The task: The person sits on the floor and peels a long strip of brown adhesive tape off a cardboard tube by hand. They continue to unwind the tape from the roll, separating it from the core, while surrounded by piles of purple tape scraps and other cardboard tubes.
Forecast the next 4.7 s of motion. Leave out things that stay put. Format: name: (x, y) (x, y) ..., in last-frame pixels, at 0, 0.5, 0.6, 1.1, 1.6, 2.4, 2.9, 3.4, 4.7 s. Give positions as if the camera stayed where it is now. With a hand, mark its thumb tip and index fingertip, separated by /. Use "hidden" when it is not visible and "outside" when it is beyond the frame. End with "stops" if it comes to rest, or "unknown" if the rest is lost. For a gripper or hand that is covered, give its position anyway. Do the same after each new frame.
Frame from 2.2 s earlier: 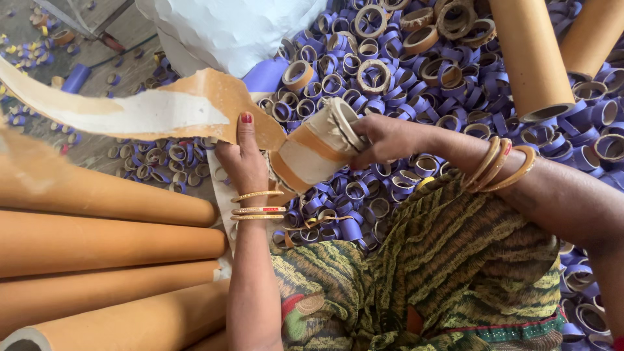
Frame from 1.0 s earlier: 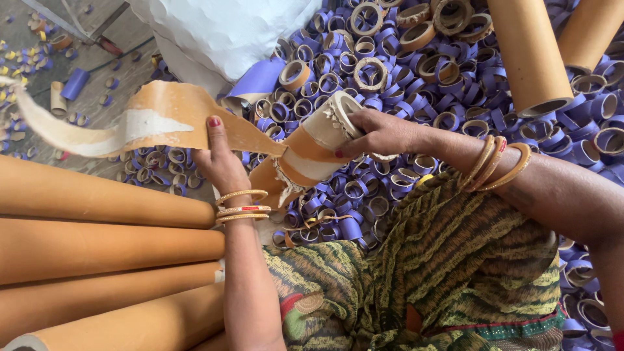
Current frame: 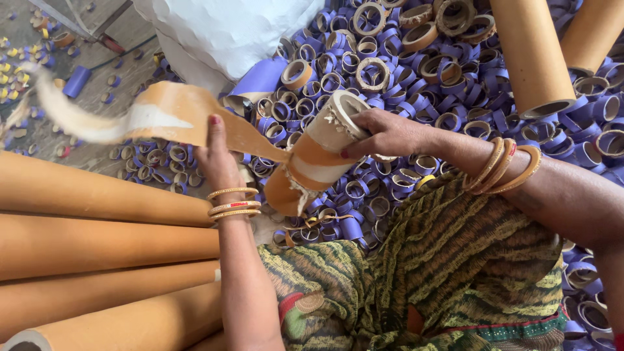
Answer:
short cardboard tube with partly peeled brown wrap: (314, 154) (320, 130) (318, 130) (308, 153) (325, 147) (328, 135) (334, 169) (340, 152) (343, 151)
short brown tape scrap: hidden (277, 118) (277, 121) (222, 117) hidden hidden hidden hidden hidden
left hand: (213, 118)/(215, 111) (299, 135)/(295, 117) (297, 132)/(296, 116) (233, 115)/(250, 115) (324, 163)/(308, 121) (345, 165)/(324, 96) (332, 179)/(320, 113) (317, 133)/(300, 125) (319, 135)/(307, 118)
right hand: (347, 155)/(346, 148) (348, 129)/(339, 117) (349, 130)/(341, 120) (352, 149)/(343, 140) (348, 127)/(340, 119) (345, 115)/(336, 107) (362, 143)/(356, 131) (350, 138)/(351, 116) (342, 147)/(348, 125)

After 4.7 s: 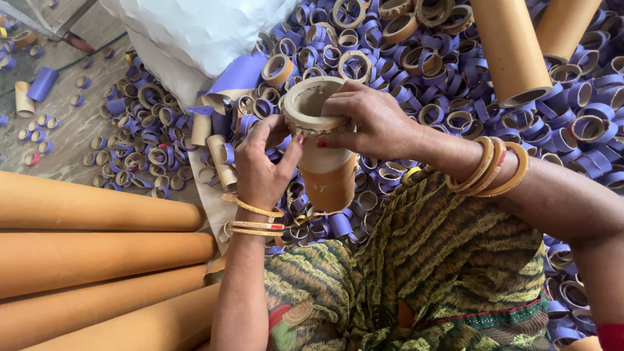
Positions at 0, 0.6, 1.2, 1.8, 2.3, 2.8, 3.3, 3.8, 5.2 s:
short cardboard tube with partly peeled brown wrap: (325, 151) (326, 154) (328, 154) (329, 153) (330, 152) (329, 153) (329, 151) (330, 150) (324, 117)
left hand: (299, 136)/(285, 118) (302, 138)/(287, 122) (302, 139)/(294, 122) (302, 134)/(294, 129) (304, 135)/(294, 137) (296, 139)/(291, 141) (305, 135)/(293, 132) (303, 133)/(294, 131) (289, 102)/(277, 101)
right hand: (323, 147)/(329, 123) (322, 147)/(329, 125) (324, 147)/(329, 125) (322, 145)/(330, 122) (320, 144)/(331, 122) (322, 145)/(330, 122) (324, 140)/(331, 119) (323, 143)/(330, 121) (327, 96)/(319, 86)

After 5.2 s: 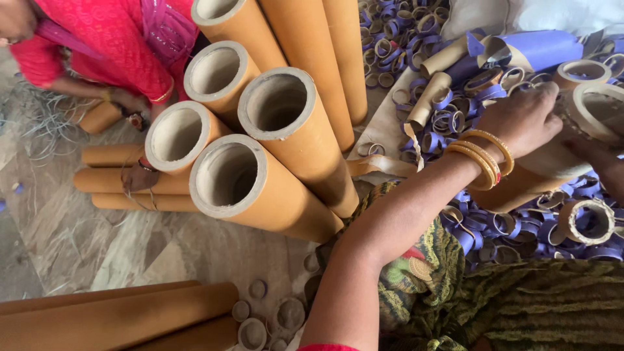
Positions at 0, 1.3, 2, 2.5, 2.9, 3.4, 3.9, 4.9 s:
short cardboard tube with partly peeled brown wrap: (551, 156) (555, 136) (543, 128) (556, 128) (565, 119) (562, 121) (521, 140) (521, 139)
narrow brown tape strip: hidden hidden hidden (553, 57) (549, 35) (537, 26) (502, 9) hidden
left hand: (557, 116)/(544, 104) (523, 86)/(520, 72) (517, 62)/(516, 57) (569, 79)/(564, 75) (563, 61)/(570, 66) (551, 47)/(551, 61) (519, 37)/(520, 33) (523, 76)/(535, 63)
right hand: (570, 144)/(573, 129) (578, 137)/(605, 114) (578, 150)/(607, 126) (555, 125)/(569, 111) (555, 127)/(567, 114) (563, 131)/(572, 117) (541, 202)/(548, 177) (546, 169)/(541, 147)

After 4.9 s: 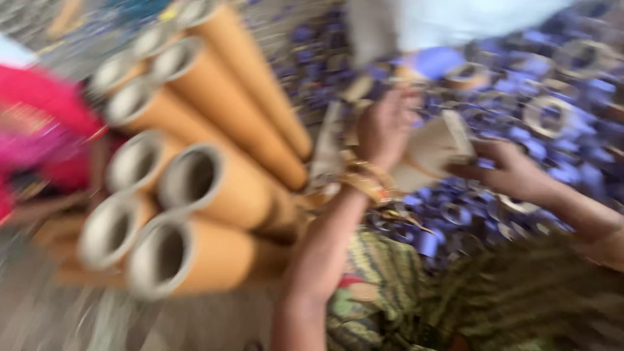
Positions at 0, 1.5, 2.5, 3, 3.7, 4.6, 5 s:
short cardboard tube with partly peeled brown wrap: (429, 151) (409, 194) (407, 204) (409, 207) (406, 210) stops
left hand: (405, 105)/(412, 93) (395, 174)/(392, 175) (388, 191)/(388, 191) (390, 195)/(389, 195) (388, 200)/(387, 199) stops
right hand: (454, 172)/(447, 153) (403, 194)/(391, 181) (407, 203)/(405, 192) (406, 206)/(406, 197) (406, 207)/(401, 198) (406, 212)/(401, 200) (409, 207)/(405, 200)

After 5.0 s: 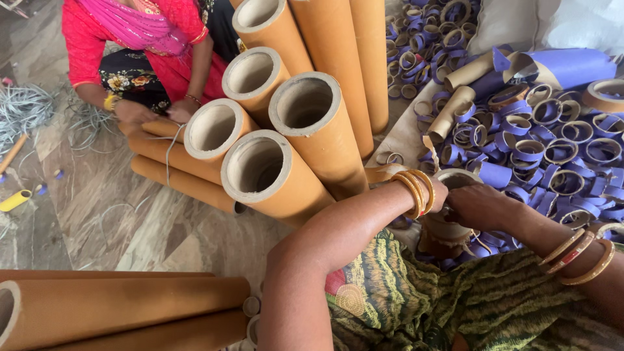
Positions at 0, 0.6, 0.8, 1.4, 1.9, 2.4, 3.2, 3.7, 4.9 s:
short cardboard tube with partly peeled brown wrap: (449, 219) (449, 220) (449, 219) (449, 220) (448, 218) (447, 217) (446, 215) (440, 216) (442, 187)
left hand: (431, 201)/(430, 201) (434, 201)/(432, 201) (434, 201)/(433, 201) (434, 202)/(433, 201) (434, 200)/(433, 200) (434, 199)/(432, 199) (429, 197)/(427, 197) (425, 184)/(419, 189) (394, 78)/(403, 95)
right hand: (455, 216)/(453, 207) (455, 215)/(450, 204) (455, 215)/(451, 206) (453, 217)/(456, 208) (451, 217)/(457, 208) (453, 214)/(448, 201) (448, 217)/(451, 206) (446, 212)/(447, 198) (464, 189)/(458, 173)

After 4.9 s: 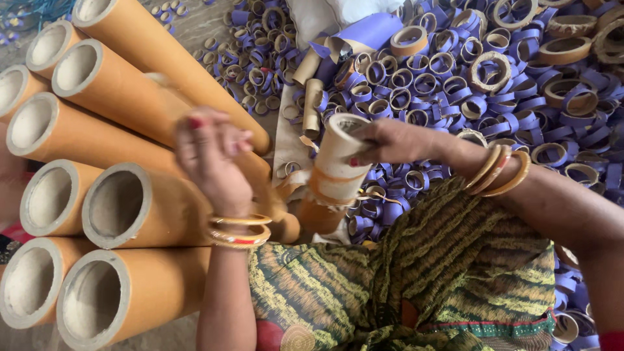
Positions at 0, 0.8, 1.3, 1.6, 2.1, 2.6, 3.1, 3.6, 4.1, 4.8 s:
short cardboard tube with partly peeled brown wrap: (336, 174) (354, 146) (354, 140) (353, 139) (349, 134) (358, 138) (380, 115) (398, 104) stops
left hand: (196, 120)/(223, 127) (334, 167)/(328, 148) (355, 194)/(321, 112) (355, 187)/(326, 110) (338, 189)/(322, 107) (335, 190)/(334, 113) (347, 162)/(349, 100) (368, 147)/(354, 103) (369, 144)/(359, 100) (371, 142)/(366, 106)
right hand: (354, 166)/(344, 153) (369, 115)/(361, 92) (394, 95)/(385, 98) (393, 92)/(380, 92) (380, 100)/(369, 93) (385, 130)/(366, 119) (406, 105)/(397, 100) (422, 84)/(424, 84) (416, 89)/(421, 86) (414, 82)/(420, 85)

